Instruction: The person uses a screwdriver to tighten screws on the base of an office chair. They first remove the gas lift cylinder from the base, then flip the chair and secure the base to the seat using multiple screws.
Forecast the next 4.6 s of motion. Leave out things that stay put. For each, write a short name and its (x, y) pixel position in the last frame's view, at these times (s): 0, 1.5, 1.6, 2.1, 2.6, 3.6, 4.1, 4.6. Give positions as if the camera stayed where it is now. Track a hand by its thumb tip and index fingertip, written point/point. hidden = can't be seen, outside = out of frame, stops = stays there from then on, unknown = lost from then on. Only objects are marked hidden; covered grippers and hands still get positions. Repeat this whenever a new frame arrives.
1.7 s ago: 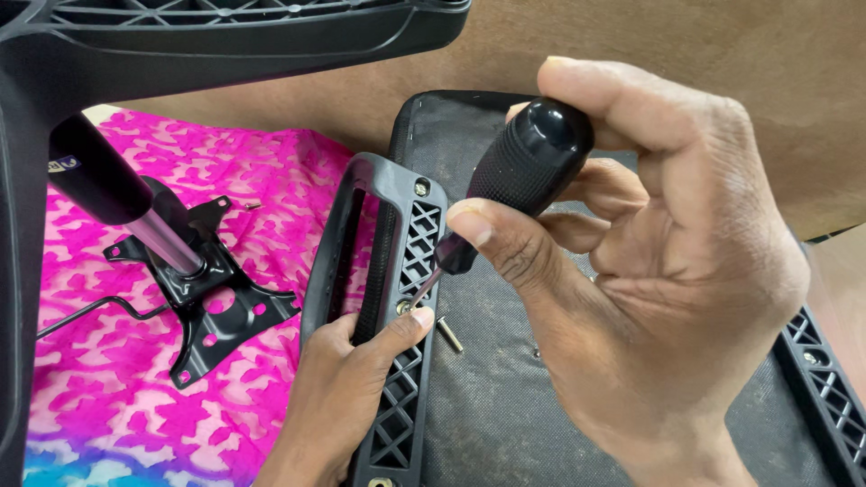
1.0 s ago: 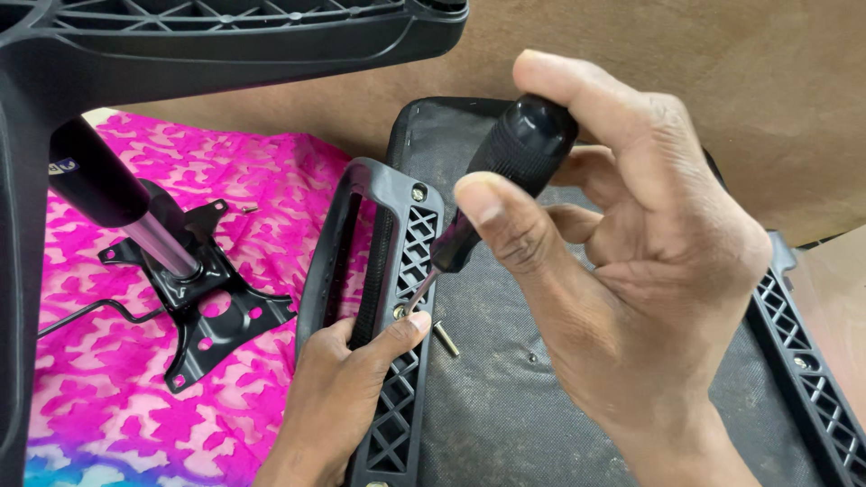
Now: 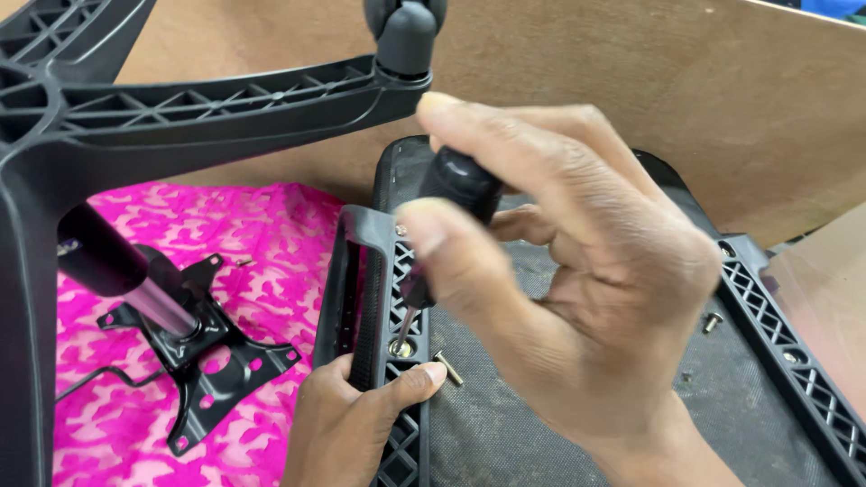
right hand: (428, 211)/(460, 107) (419, 182)/(444, 103) (392, 171)/(439, 88) (392, 171)/(433, 82) (392, 172)/(432, 86) (398, 172)/(450, 88) (395, 178)/(434, 105) (438, 163)/(432, 106)

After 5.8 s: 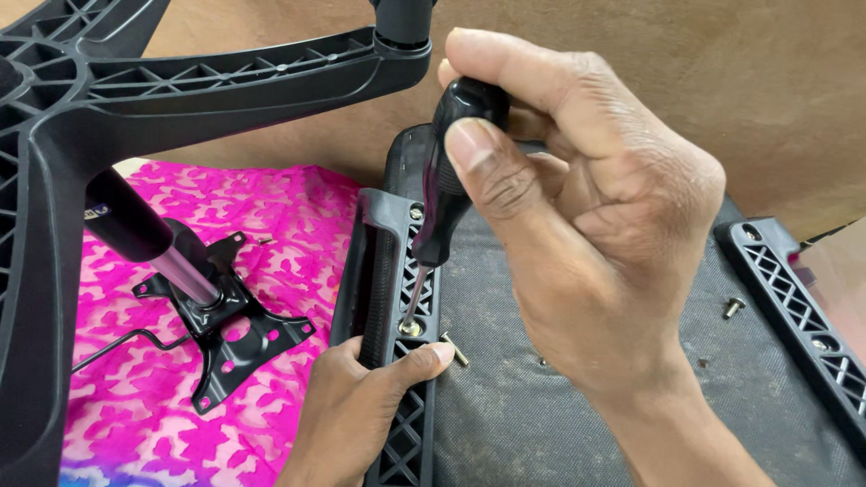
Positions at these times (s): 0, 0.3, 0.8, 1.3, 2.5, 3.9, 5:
black-handled screwdriver: (445, 196) (439, 204) (436, 202) (437, 203) (445, 208) (463, 202) (456, 184)
left hand: (446, 348)/(422, 365) (449, 349)/(422, 369) (449, 352)/(418, 380) (453, 348)/(424, 373) (451, 355)/(379, 297) (445, 346)/(404, 333) (437, 341)/(356, 333)
right hand: (455, 140)/(473, 68) (402, 148)/(447, 75) (426, 139)/(463, 72) (431, 132)/(462, 64) (459, 148)/(466, 85) (490, 128)/(488, 63) (425, 182)/(504, 49)

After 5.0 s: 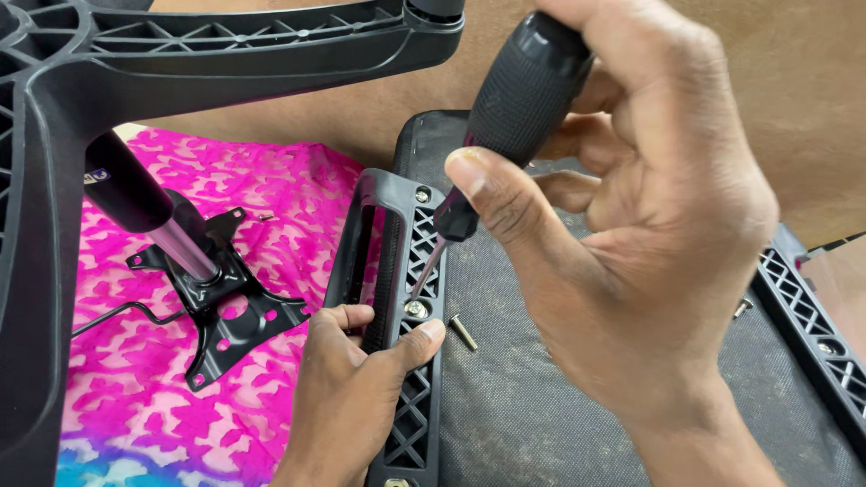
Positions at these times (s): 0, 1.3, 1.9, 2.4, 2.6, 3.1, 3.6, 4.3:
black-handled screwdriver: (486, 160) (450, 191) (455, 183) (451, 177) (456, 181) (469, 174) (454, 183) (470, 183)
left hand: (441, 326)/(357, 316) (437, 324)/(395, 323) (439, 326)/(403, 325) (441, 332)/(397, 333) (444, 325)/(381, 323) (440, 335)/(380, 328) (439, 342)/(374, 326) (438, 349)/(361, 316)
right hand: (454, 155)/(547, 15) (455, 156)/(469, 49) (437, 129)/(458, 43) (420, 117)/(455, 10) (464, 92)/(467, 1) (482, 73)/(498, 6) (459, 92)/(478, 33) (480, 106)/(504, 21)

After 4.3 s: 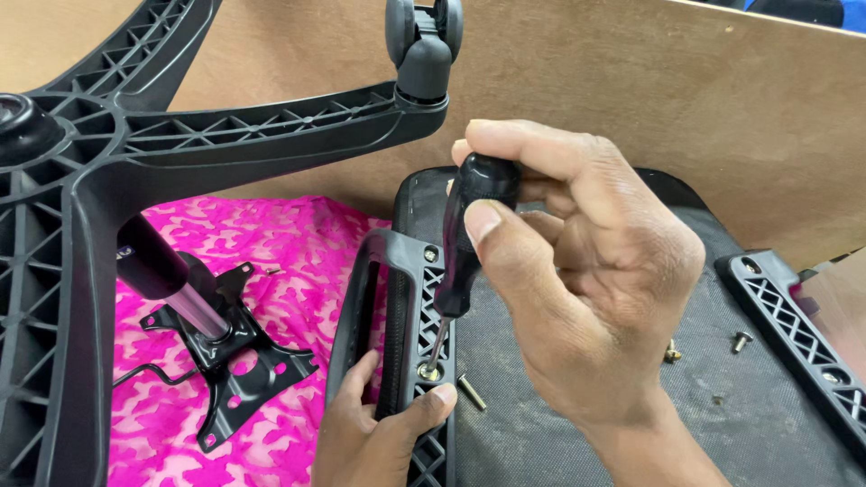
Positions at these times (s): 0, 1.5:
left hand: (446, 396)/(369, 364) (449, 381)/(436, 415)
right hand: (466, 194)/(482, 122) (476, 229)/(507, 139)

